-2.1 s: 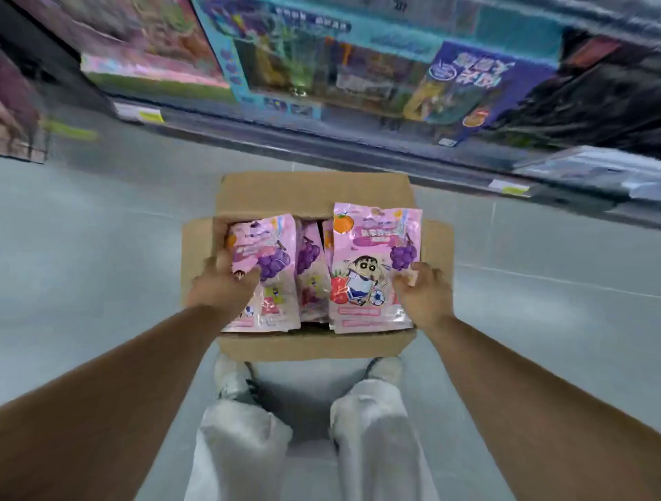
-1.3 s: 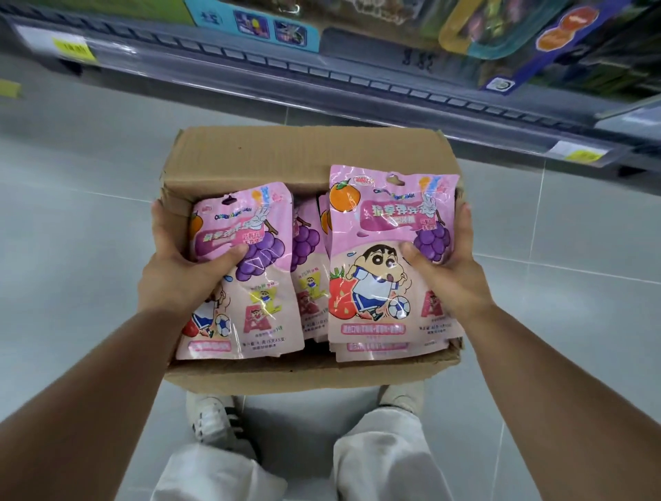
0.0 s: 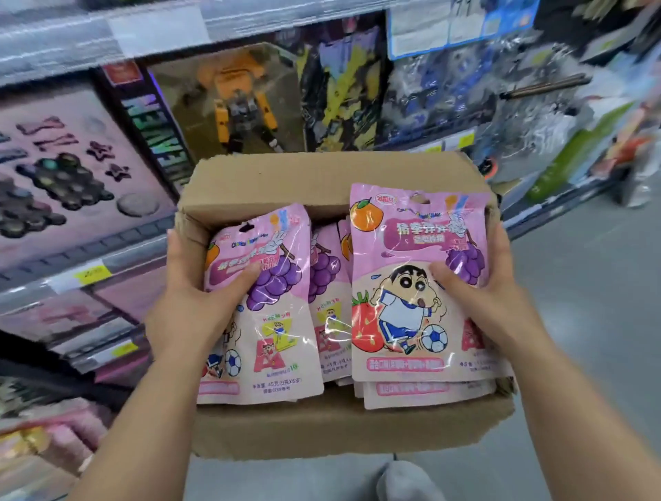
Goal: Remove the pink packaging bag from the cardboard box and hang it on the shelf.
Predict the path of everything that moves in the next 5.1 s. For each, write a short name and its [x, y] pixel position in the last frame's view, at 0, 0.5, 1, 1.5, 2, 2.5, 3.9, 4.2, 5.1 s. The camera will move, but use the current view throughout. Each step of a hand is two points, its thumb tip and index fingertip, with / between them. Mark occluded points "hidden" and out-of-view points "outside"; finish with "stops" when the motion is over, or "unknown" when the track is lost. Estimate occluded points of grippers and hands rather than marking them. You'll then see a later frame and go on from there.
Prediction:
open cardboard box: [341, 305] outside outside outside outside outside outside outside outside
pink cartoon snack bag: [426, 284] outside outside outside outside outside outside outside outside
pink cartoon snack bag: [260, 305] [544, 222] outside outside outside outside outside outside outside
left hand: [257, 260]/[171, 222] [588, 172]/[492, 98] outside outside outside outside outside outside outside
right hand: [430, 264]/[498, 207] outside outside outside outside outside outside outside outside

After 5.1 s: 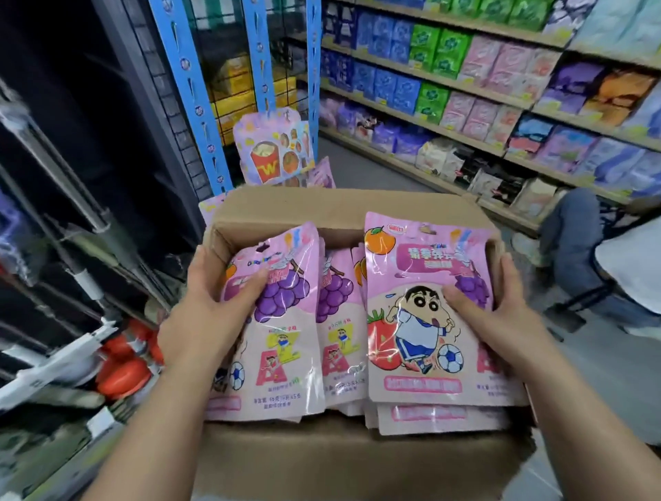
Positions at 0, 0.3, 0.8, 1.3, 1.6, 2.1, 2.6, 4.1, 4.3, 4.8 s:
open cardboard box: [356, 339] [344, 288] [354, 240] [331, 293] [322, 318] [316, 334] [343, 288] stops
pink cartoon snack bag: [436, 310] [404, 270] [376, 263] [352, 306] [342, 326] [334, 337] [336, 338] [365, 192] [385, 168] [379, 157]
pink cartoon snack bag: [268, 324] [269, 301] [307, 307] [305, 348] [303, 368] [301, 384] [300, 382] [295, 229] [316, 198] [320, 174]
left hand: [264, 268]/[202, 240] [261, 252]/[200, 240] [293, 282]/[243, 288] [292, 333]/[261, 341] [291, 356]/[265, 367] [287, 376]/[264, 388] [300, 376]/[295, 391] [291, 240]/[278, 230] [312, 205]/[296, 194] [314, 174]/[299, 170]
right hand: [446, 286]/[504, 247] [406, 247]/[443, 215] [376, 248]/[388, 221] [351, 298]/[357, 273] [340, 318]/[346, 294] [332, 330]/[336, 308] [339, 332]/[344, 327] [379, 183]/[378, 182] [396, 159]/[399, 152] [385, 145]/[385, 139]

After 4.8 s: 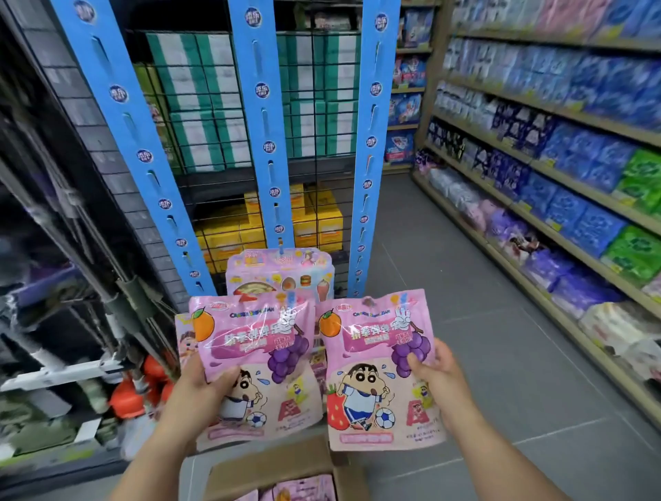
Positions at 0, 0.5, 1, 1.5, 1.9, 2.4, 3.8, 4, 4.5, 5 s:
pink cartoon snack bag: [380, 372] [387, 332] [397, 313] [391, 314] [392, 322] [409, 292] hidden hidden hidden hidden
pink cartoon snack bag: [256, 370] [288, 345] [320, 342] [322, 344] [322, 345] [351, 327] [375, 324] [367, 320] [366, 310] [366, 310]
left hand: [240, 370]/[233, 352] [280, 340]/[275, 321] [334, 328]/[312, 322] [332, 332]/[314, 324] [330, 336]/[313, 327] [353, 319]/[339, 307] [375, 307]/[360, 309] [376, 313]/[354, 324] [349, 349]/[355, 359] [235, 471]/[240, 492]
right hand: [402, 358]/[408, 347] [399, 318]/[403, 311] [401, 300]/[404, 292] [395, 299]/[396, 293] [395, 310]/[397, 307] [387, 304]/[381, 301] [392, 298]/[396, 300] [394, 304]/[398, 299] [388, 327]/[389, 328] [332, 425]/[333, 431]

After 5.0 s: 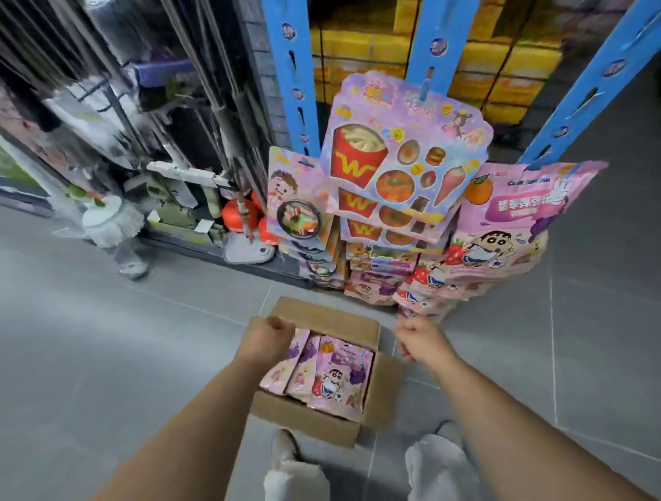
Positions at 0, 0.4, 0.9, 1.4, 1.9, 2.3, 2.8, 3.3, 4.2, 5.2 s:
pink cartoon snack bag: [342, 377] [342, 377] [342, 377] [340, 378] [335, 375] [335, 375] [332, 334] [371, 295] [555, 273] [556, 208]
pink cartoon snack bag: [283, 362] [283, 362] [283, 362] [284, 359] [286, 361] [286, 361] [271, 332] [251, 264] [393, 210] [419, 183]
left hand: [288, 321]/[287, 341] [264, 350]/[260, 350] [271, 366]/[265, 365] [289, 371]/[265, 348] [290, 356]/[275, 351] [292, 359]/[270, 355] [269, 339]/[266, 321] [252, 289]/[237, 259] [400, 218]/[386, 166] [436, 185]/[423, 149]
right hand: [396, 331]/[395, 338] [353, 376]/[351, 377] [336, 380]/[355, 368] [329, 382]/[369, 374] [330, 378]/[351, 375] [328, 377]/[350, 371] [324, 345]/[341, 329] [380, 333]/[416, 292] [644, 286]/outside [626, 187]/[658, 165]

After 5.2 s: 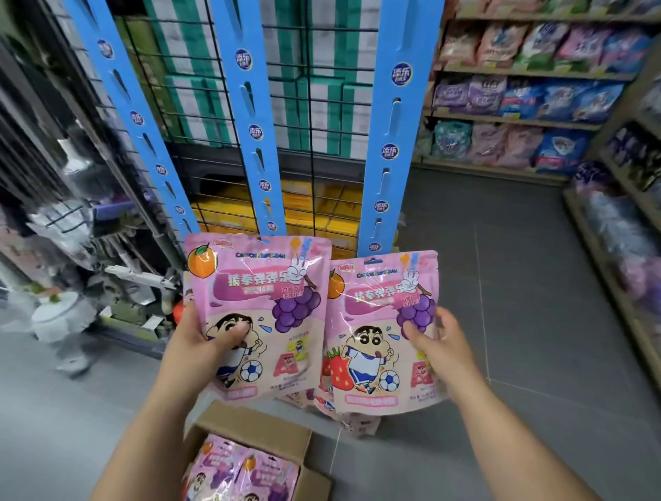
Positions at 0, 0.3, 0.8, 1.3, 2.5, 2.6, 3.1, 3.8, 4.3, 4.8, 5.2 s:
pink cartoon snack bag: [384, 333] [382, 339] [381, 326] hidden [377, 378] [377, 378] [377, 378] [377, 378] hidden hidden hidden
pink cartoon snack bag: [258, 316] [264, 313] [287, 310] [372, 299] stops
pink cartoon snack bag: [265, 479] [265, 479] [265, 479] [265, 479] [265, 479] [265, 479] [265, 479] [265, 479] [265, 479] outside [250, 497]
left hand: [246, 325]/[232, 302] [257, 323]/[238, 300] [271, 319]/[257, 298] [360, 296]/[339, 276] [324, 301]/[305, 302] [312, 304]/[305, 325] [203, 386]/[196, 404] [144, 451]/[137, 460] [177, 468]/[172, 475] [206, 485]/[196, 471] [210, 481]/[201, 481]
right hand: [399, 325]/[417, 310] [396, 329]/[414, 319] [390, 314]/[421, 291] [398, 289]/[413, 276] [392, 308]/[392, 307] [381, 314]/[377, 316] [289, 379]/[283, 393] [249, 487]/[244, 489] [246, 498]/[253, 499] outside/[279, 500] outside/[278, 497]

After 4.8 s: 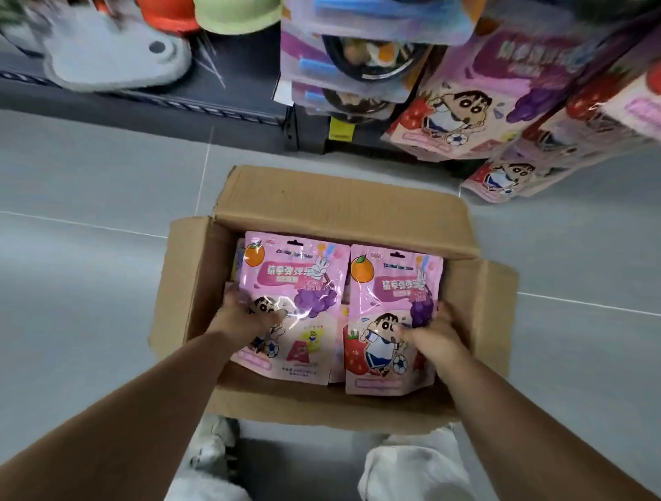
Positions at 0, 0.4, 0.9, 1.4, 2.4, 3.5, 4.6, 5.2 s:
pink cartoon snack bag: [393, 320] [385, 322] [415, 309] hidden hidden hidden hidden hidden
pink cartoon snack bag: [291, 308] [280, 309] [190, 288] hidden hidden hidden hidden hidden
left hand: [285, 317]/[248, 295] [300, 315]/[271, 313] [188, 310]/[172, 266] unknown
right hand: [391, 330]/[417, 310] [380, 333]/[428, 310] [412, 352]/[496, 277] unknown

